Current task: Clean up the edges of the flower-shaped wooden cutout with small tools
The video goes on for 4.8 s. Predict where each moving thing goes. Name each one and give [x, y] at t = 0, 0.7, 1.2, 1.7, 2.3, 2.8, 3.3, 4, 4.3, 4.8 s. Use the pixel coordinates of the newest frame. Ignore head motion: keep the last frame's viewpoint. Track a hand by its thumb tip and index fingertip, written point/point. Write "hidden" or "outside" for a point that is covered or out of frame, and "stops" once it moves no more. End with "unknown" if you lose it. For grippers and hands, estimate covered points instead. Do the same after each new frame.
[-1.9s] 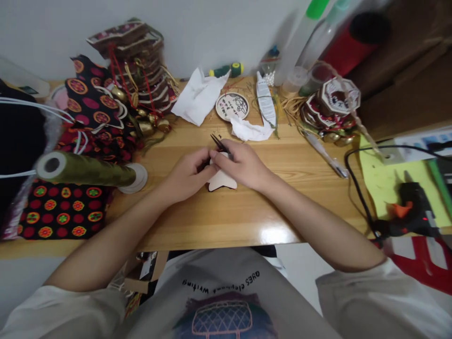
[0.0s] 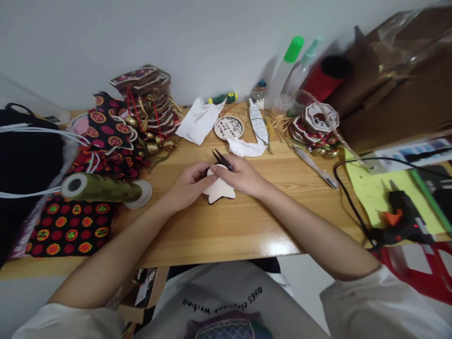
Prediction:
left hand: [220, 177]/[217, 177] [220, 175]/[217, 174] [217, 172]/[216, 171] [220, 174]/[216, 174] [220, 180]/[216, 182] [218, 173]/[217, 171] [215, 170]/[214, 167] [215, 169]/[215, 167] [216, 169]/[215, 167] [220, 174]/[216, 173]

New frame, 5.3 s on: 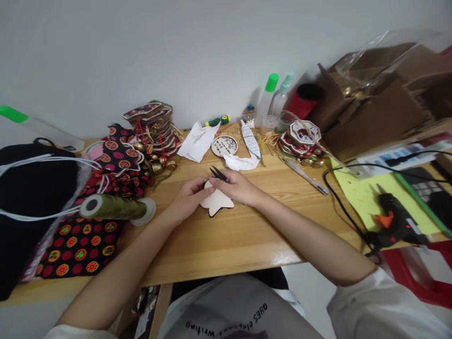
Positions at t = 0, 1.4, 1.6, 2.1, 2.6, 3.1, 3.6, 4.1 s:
left hand: [218, 189]/[214, 188] [217, 191]/[215, 192] [217, 191]/[215, 190] [217, 191]/[213, 194] [217, 191]/[214, 193] [217, 192]/[213, 195] [217, 193]/[209, 197] [218, 192]/[213, 195]

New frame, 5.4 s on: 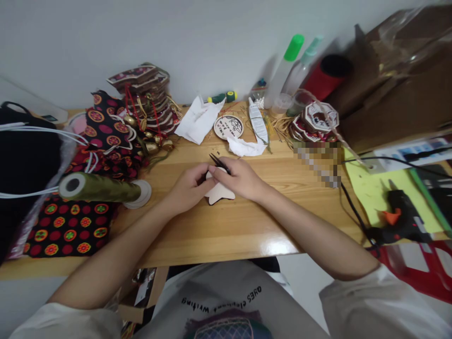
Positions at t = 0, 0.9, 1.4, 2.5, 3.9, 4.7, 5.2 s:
flower-shaped wooden cutout with dark edging: [218, 186] [219, 186] [219, 186] [212, 175] [215, 172] [220, 166] [220, 166]
small blue-handled scissors: [222, 165] [222, 165] [221, 166] [230, 159] [232, 156] [234, 168] [234, 167]
left hand: [218, 178]/[215, 181] [218, 179]/[213, 183] [217, 180]/[212, 185] [213, 163]/[213, 167] [213, 169]/[215, 161] [214, 166]/[208, 177] [217, 169]/[208, 179]
right hand: [209, 169]/[220, 177] [210, 169]/[222, 177] [210, 170]/[221, 177] [208, 161]/[217, 169] [211, 159]/[219, 168] [211, 158]/[214, 163] [212, 159]/[214, 167]

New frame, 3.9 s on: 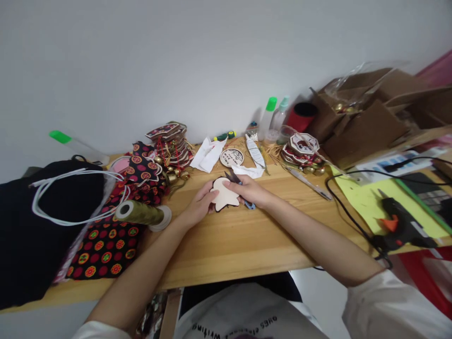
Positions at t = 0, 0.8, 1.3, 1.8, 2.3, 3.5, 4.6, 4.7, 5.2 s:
small blue-handled scissors: [237, 180] [240, 189] [240, 189] [239, 185] [239, 185] [240, 192] [242, 197] [241, 195] [235, 186]
left hand: [222, 191]/[223, 185] [223, 188]/[219, 198] stops

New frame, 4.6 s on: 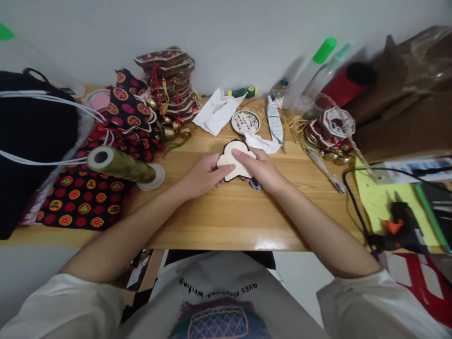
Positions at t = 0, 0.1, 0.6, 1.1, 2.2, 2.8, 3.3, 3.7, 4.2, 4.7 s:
flower-shaped wooden cutout with dark edging: [236, 161] [237, 160] [235, 159] [234, 168] [231, 168] stops
small blue-handled scissors: [253, 171] [252, 169] [249, 157] [248, 157] [246, 157] stops
left hand: [235, 168]/[229, 173] [236, 168]/[230, 172] [236, 160]/[227, 170] [237, 161]/[229, 174] [235, 156]/[226, 172] [234, 157]/[225, 171] [234, 156]/[225, 171] [232, 156]/[224, 170] stops
right hand: [231, 150]/[231, 160] [231, 150]/[232, 160] [231, 149]/[233, 160] [232, 153]/[229, 165] [226, 158]/[223, 162] [226, 158]/[224, 162] [226, 158]/[222, 162] [225, 158]/[221, 163] [226, 157]/[221, 165] [226, 157]/[219, 161]

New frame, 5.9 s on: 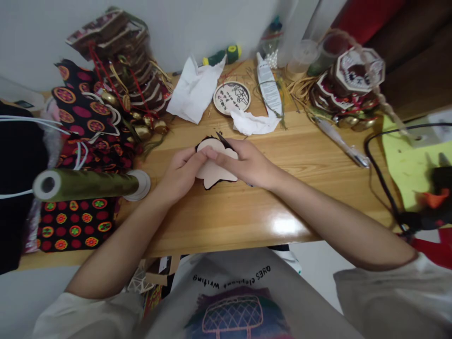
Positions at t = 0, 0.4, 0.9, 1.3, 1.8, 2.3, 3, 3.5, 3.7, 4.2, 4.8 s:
left hand: [210, 149]/[201, 167] [212, 148]/[209, 164] [216, 149]/[209, 167] [217, 149]/[210, 167] [215, 150]/[208, 169] [216, 150]/[208, 169] [215, 150]/[209, 167] [216, 151]/[207, 168] [216, 150]/[208, 166] [213, 149]/[207, 165] [212, 150]/[204, 167]
right hand: [207, 152]/[205, 157] [211, 145]/[209, 160] [211, 142]/[217, 165] [210, 143]/[217, 165] [209, 144]/[215, 164] [208, 146]/[214, 163] [209, 146]/[213, 162] [210, 146]/[212, 161] [211, 146]/[214, 162] [211, 145]/[220, 163] [209, 145]/[220, 161]

